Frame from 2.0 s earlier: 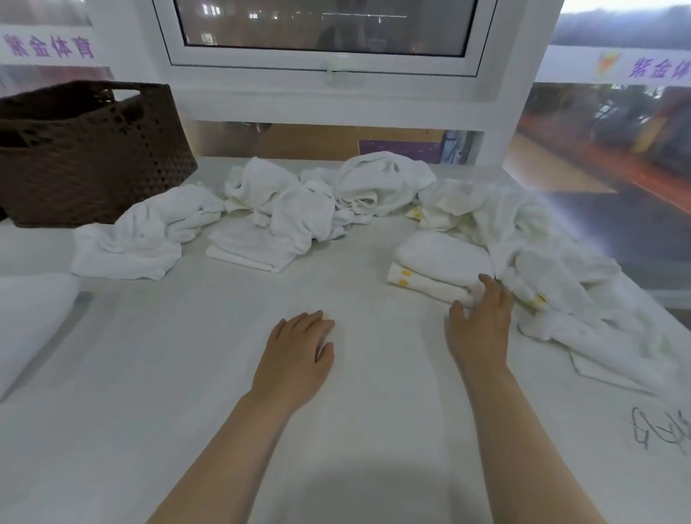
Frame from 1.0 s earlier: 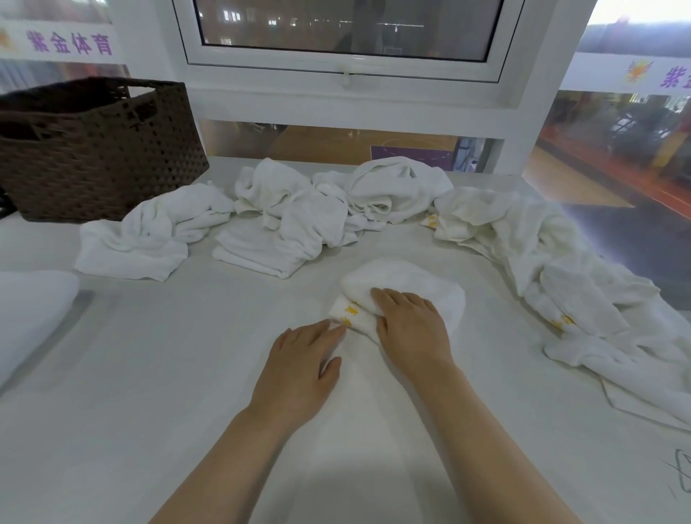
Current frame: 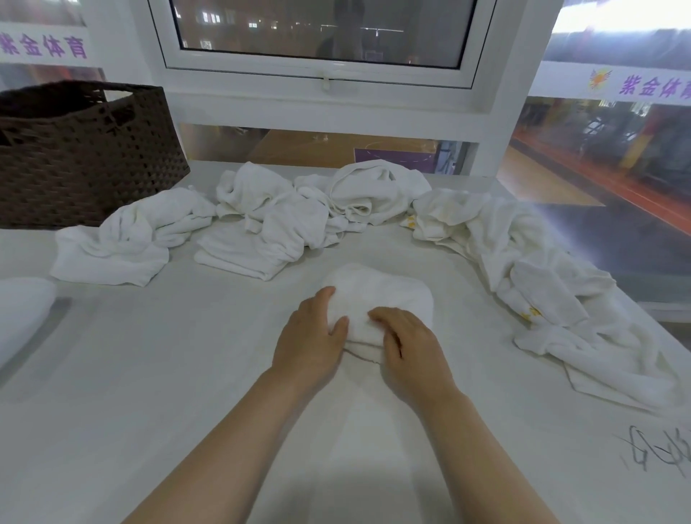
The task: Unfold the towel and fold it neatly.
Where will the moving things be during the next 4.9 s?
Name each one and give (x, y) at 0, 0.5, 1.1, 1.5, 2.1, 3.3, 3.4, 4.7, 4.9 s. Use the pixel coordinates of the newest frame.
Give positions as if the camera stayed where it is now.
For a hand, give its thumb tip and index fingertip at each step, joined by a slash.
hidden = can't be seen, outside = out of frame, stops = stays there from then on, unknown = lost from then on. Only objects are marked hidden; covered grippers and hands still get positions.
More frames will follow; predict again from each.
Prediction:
folded white towel with yellow logo: (378, 305) (342, 338) (176, 364) outside outside outside stops
white towel: (295, 220) (295, 220) (295, 220) (295, 220) (295, 220) (295, 220) (295, 220) (307, 268) (307, 301)
left hand: (344, 314)/(333, 285) (305, 359)/(292, 325) (119, 410)/(124, 365) outside outside (208, 302)/(213, 279) (239, 308)/(241, 284) (270, 332)/(267, 281) (254, 326)/(274, 291)
right hand: (389, 330)/(373, 314) (361, 364)/(365, 335) (187, 391)/(206, 351) outside/(5, 257) outside (278, 305)/(284, 277) (291, 291)/(297, 264) (331, 318)/(322, 308) (339, 361)/(328, 353)

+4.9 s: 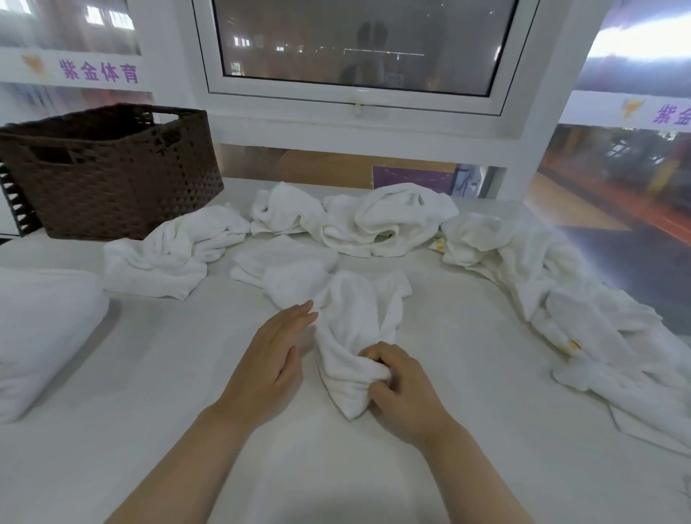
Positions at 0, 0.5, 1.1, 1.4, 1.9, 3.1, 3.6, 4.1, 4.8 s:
white towel: (345, 324) (343, 401) (338, 431) (343, 445) (367, 456) (373, 463) (349, 474) (353, 489) (370, 487)
left hand: (293, 347)/(314, 313) (333, 383)/(336, 359) (341, 433)/(315, 356) (320, 451)/(330, 426) (291, 421)/(300, 429) (278, 377)/(278, 367) (294, 392)/(295, 387) (297, 397)/(301, 398) (317, 406)/(321, 383)
right hand: (377, 387)/(366, 379) (387, 393)/(380, 376) (373, 471)/(350, 469) (377, 481)/(364, 467) (439, 441)/(449, 472) (436, 334)/(439, 330) (334, 401)/(329, 374) (344, 386)/(331, 385) (342, 395)/(317, 390)

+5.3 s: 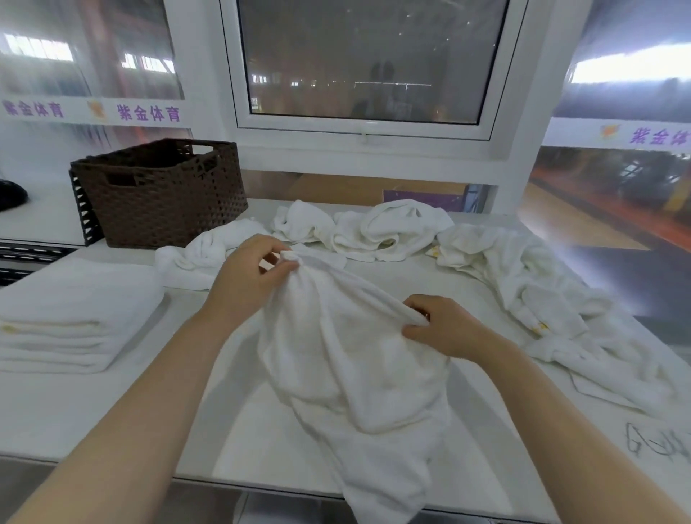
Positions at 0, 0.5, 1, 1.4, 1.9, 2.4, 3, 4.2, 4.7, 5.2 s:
white towel: (356, 367) (352, 295) (335, 272) (382, 282) (368, 260) (369, 256) (358, 356) (363, 350) (369, 344) (368, 346)
left hand: (295, 259)/(293, 256) (257, 179)/(253, 183) (210, 131)/(215, 126) (212, 131)/(216, 138) (203, 117)/(202, 125) (211, 138)/(226, 144) (294, 268)/(289, 275) (279, 411)/(287, 397) (286, 392)/(301, 381) (268, 390)/(268, 388)
right hand: (404, 327)/(400, 321) (484, 235)/(484, 227) (474, 200)/(490, 206) (542, 116)/(561, 129) (565, 105)/(544, 83) (535, 134)/(521, 129) (437, 274)/(430, 274) (454, 434)/(448, 421) (478, 409)/(455, 408) (469, 411)/(471, 411)

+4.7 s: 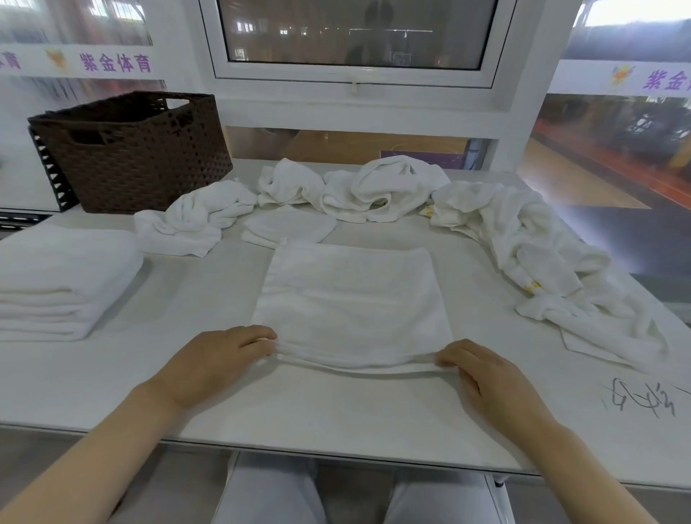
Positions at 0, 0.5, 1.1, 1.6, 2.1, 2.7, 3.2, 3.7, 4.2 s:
white towel: (354, 307) (353, 309) (355, 233) (361, 186) (357, 300) (359, 322) (362, 304) (363, 301) (359, 305)
left hand: (268, 357)/(285, 345) (251, 355)/(252, 353) (233, 161)/(238, 166) (231, 53)/(236, 57) (255, 333)/(256, 335) (245, 307)/(256, 303) (284, 250)/(293, 250) (340, 273)/(342, 266) (316, 298)/(314, 272)
right hand: (464, 369)/(441, 368) (455, 371)/(457, 371) (488, 157)/(494, 166) (500, 44)/(492, 46) (467, 345)/(466, 350) (479, 325)/(470, 330) (443, 263)/(433, 261) (391, 270)/(385, 249) (403, 297)/(412, 275)

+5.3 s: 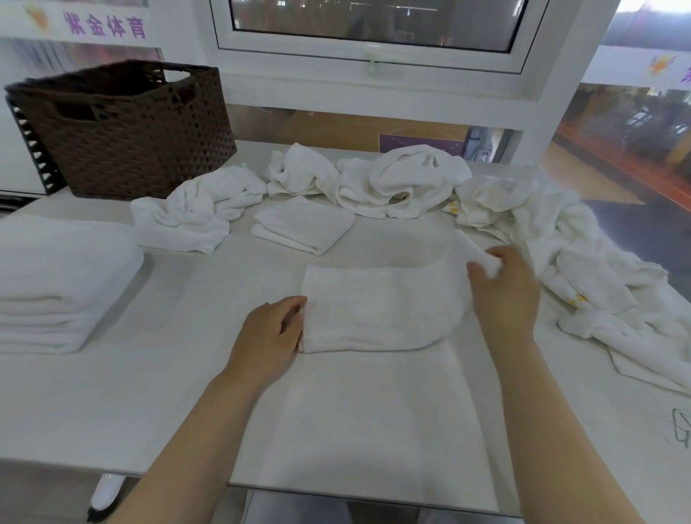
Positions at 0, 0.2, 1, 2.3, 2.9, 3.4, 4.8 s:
white towel: (389, 305) (356, 300) (338, 308) (361, 312) (288, 254) (26, 212) (21, 246)
left hand: (297, 311)/(308, 301) (295, 313)/(310, 299) (285, 299)/(299, 283) (338, 321)/(321, 289) (247, 276)/(233, 236) outside (122, 231)/(122, 222)
right hand: (477, 263)/(488, 255) (393, 241)/(396, 215) (346, 283)/(340, 265) (388, 333)/(391, 313) (303, 282)/(310, 257) (23, 223)/(47, 198) (223, 275)/(229, 246)

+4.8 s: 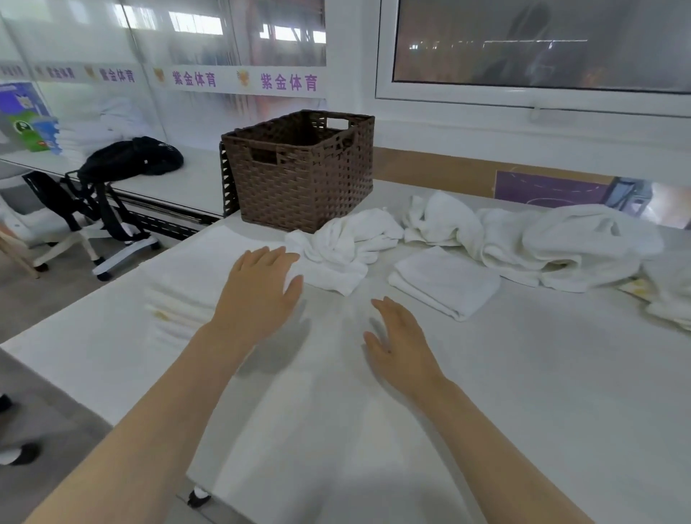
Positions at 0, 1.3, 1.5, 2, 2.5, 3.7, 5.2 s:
folded plain white towel: (445, 281) (426, 324) (404, 340) (340, 339) (334, 345) (350, 353) (350, 353)
left hand: (297, 277)/(292, 264) (393, 357)/(404, 325) (378, 376)/(390, 354) (302, 375)/(302, 354) (341, 382)/(338, 357) (619, 502)/(625, 464) outside/(583, 510)
right hand: (368, 330)/(375, 299) (463, 374)/(447, 356) (446, 395)/(434, 381) (359, 422)/(353, 402) (393, 420)/(395, 370) outside outside

